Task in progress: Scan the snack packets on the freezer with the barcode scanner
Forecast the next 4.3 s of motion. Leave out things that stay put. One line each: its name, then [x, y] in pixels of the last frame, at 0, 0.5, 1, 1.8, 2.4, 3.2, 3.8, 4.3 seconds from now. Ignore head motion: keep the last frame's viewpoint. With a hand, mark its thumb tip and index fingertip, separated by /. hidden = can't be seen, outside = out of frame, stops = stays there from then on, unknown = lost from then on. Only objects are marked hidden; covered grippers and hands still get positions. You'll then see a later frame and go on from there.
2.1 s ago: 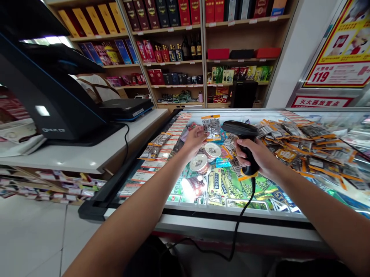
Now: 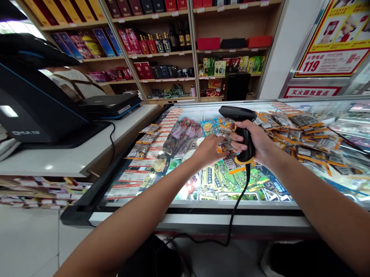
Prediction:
black barcode scanner: [240, 125] [231, 128] [241, 135] [237, 134] [245, 120] [238, 133] [241, 136] [241, 133]
orange-edged snack packet: [225, 144] [197, 127] [195, 134] [176, 134] [160, 133] [160, 133] [160, 133] hidden
orange-edged snack packet: hidden hidden hidden hidden [224, 145] [207, 141] [202, 143] [164, 134]
left hand: [229, 154]/[229, 140] [193, 136]/[195, 119] [185, 142]/[194, 125] [160, 130]/[150, 131] [226, 151]/[227, 137] [204, 146]/[204, 135] [191, 147]/[202, 132] [170, 136]/[157, 132]
right hand: [235, 124]/[234, 129] [228, 140]/[233, 142] [243, 150]/[247, 149] [235, 146]/[241, 147] [240, 132]/[247, 135] [238, 146]/[246, 146] [242, 153]/[254, 153] [241, 147]/[251, 149]

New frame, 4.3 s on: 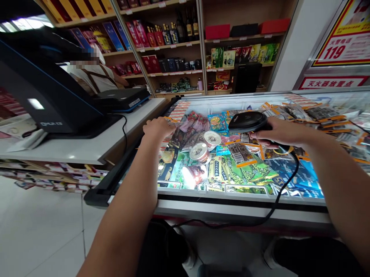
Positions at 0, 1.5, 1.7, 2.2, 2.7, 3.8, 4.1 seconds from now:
black barcode scanner: [251, 124] [255, 129] [256, 130] [255, 131] [257, 121] [267, 105] [266, 103]
orange-edged snack packet: [242, 154] [233, 154] [224, 140] [218, 135] hidden hidden hidden
left hand: [179, 128]/[165, 124] [225, 160]/[229, 144] [219, 149]/[222, 133] [214, 146]/[219, 128] [189, 124]/[170, 117] [246, 146]/[247, 136] [236, 137]/[240, 135]
right hand: [251, 138]/[261, 141] [256, 143]/[269, 144] [258, 146]/[270, 147] [258, 149]/[272, 149] [256, 139]/[263, 140] [258, 110]/[262, 111] [258, 106]/[260, 109]

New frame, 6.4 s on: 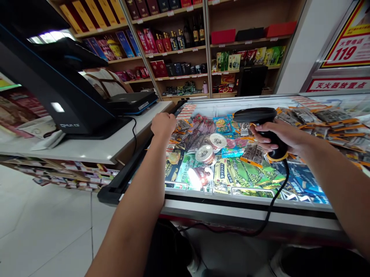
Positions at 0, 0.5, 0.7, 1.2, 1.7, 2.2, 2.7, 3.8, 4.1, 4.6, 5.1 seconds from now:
black barcode scanner: [261, 123] [271, 114] [271, 114] [266, 122] [264, 128] [264, 129] [266, 123] [275, 111] [268, 118] [260, 123] [268, 117]
orange-edged snack packet: [253, 154] [256, 154] [254, 151] [227, 143] [225, 137] [226, 134] hidden hidden hidden hidden hidden
orange-edged snack packet: hidden hidden hidden hidden hidden hidden hidden [246, 136] [237, 131] [225, 125] [196, 125]
left hand: [172, 118]/[172, 122] [248, 158]/[255, 147] [250, 167]/[258, 157] [216, 152]/[221, 138] [218, 140]/[225, 123] [219, 138]/[226, 120] [185, 117]/[176, 115] [244, 133]/[245, 128] [231, 129]/[233, 123] [222, 123]/[223, 115] [195, 113]/[196, 112]
right hand: [256, 130]/[260, 134] [264, 120]/[269, 123] [263, 120]/[269, 123] [261, 130]/[267, 134] [263, 141]/[264, 141] [263, 144]/[264, 143] [262, 134]/[261, 135] [269, 117]/[270, 118] [262, 124]/[267, 127] [255, 131]/[262, 134] [261, 124]/[266, 127]

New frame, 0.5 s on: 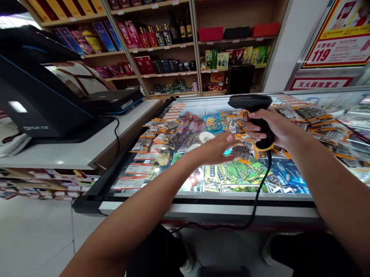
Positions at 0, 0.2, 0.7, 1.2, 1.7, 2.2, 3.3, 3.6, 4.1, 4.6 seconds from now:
black barcode scanner: [255, 112] [255, 112] [250, 120] [248, 126] [249, 127] [250, 121] [258, 109] [253, 116] [246, 121] [252, 115]
orange-edged snack packet: [242, 152] [240, 150] [214, 142] [210, 136] [211, 133] hidden hidden hidden hidden hidden
orange-edged snack packet: hidden hidden hidden hidden hidden hidden [234, 134] [225, 129] [213, 124] [183, 125]
left hand: [235, 156]/[242, 145] [237, 165]/[245, 155] [205, 152]/[210, 137] [205, 139]/[212, 122] [206, 138]/[212, 119] [172, 116]/[161, 114] [232, 131]/[233, 127] [219, 128]/[220, 121] [210, 122]/[210, 114] [181, 113]/[183, 111]
right hand: [248, 118]/[253, 121] [248, 118]/[253, 121] [245, 128]/[252, 132] [247, 139]/[249, 139] [248, 142]/[249, 141] [247, 132]/[247, 133] [252, 115]/[254, 116] [246, 122]/[252, 125] [241, 129]/[248, 132] [246, 122]/[251, 125]

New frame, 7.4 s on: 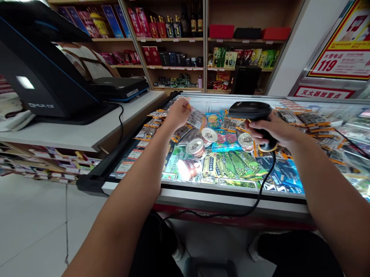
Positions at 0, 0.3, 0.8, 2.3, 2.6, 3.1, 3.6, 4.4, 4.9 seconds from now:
black barcode scanner: [254, 117] [262, 110] [264, 109] [274, 108] [274, 108] [254, 122] [253, 121] [264, 111] [253, 117]
orange-edged snack packet: [196, 119] [172, 114] [176, 120] hidden hidden hidden hidden hidden hidden
orange-edged snack packet: hidden hidden hidden [186, 123] [181, 132] [181, 132] [181, 132] [181, 132] hidden
orange-edged snack packet: hidden hidden hidden hidden [250, 125] [219, 123] [214, 122] hidden hidden
left hand: [193, 110]/[190, 111] [166, 106]/[160, 104] [215, 129]/[216, 120] [209, 130]/[202, 121] [251, 146]/[249, 130] [239, 146]/[227, 128] [238, 144]/[224, 128] [238, 136]/[230, 126] [220, 143]/[225, 127]
right hand: [249, 128]/[251, 128] [255, 117]/[258, 118] [256, 114]/[258, 116] [266, 107]/[268, 111] [266, 106]/[267, 109] [248, 125]/[253, 128] [247, 125]/[253, 128] [254, 116]/[261, 122] [245, 124]/[249, 128]

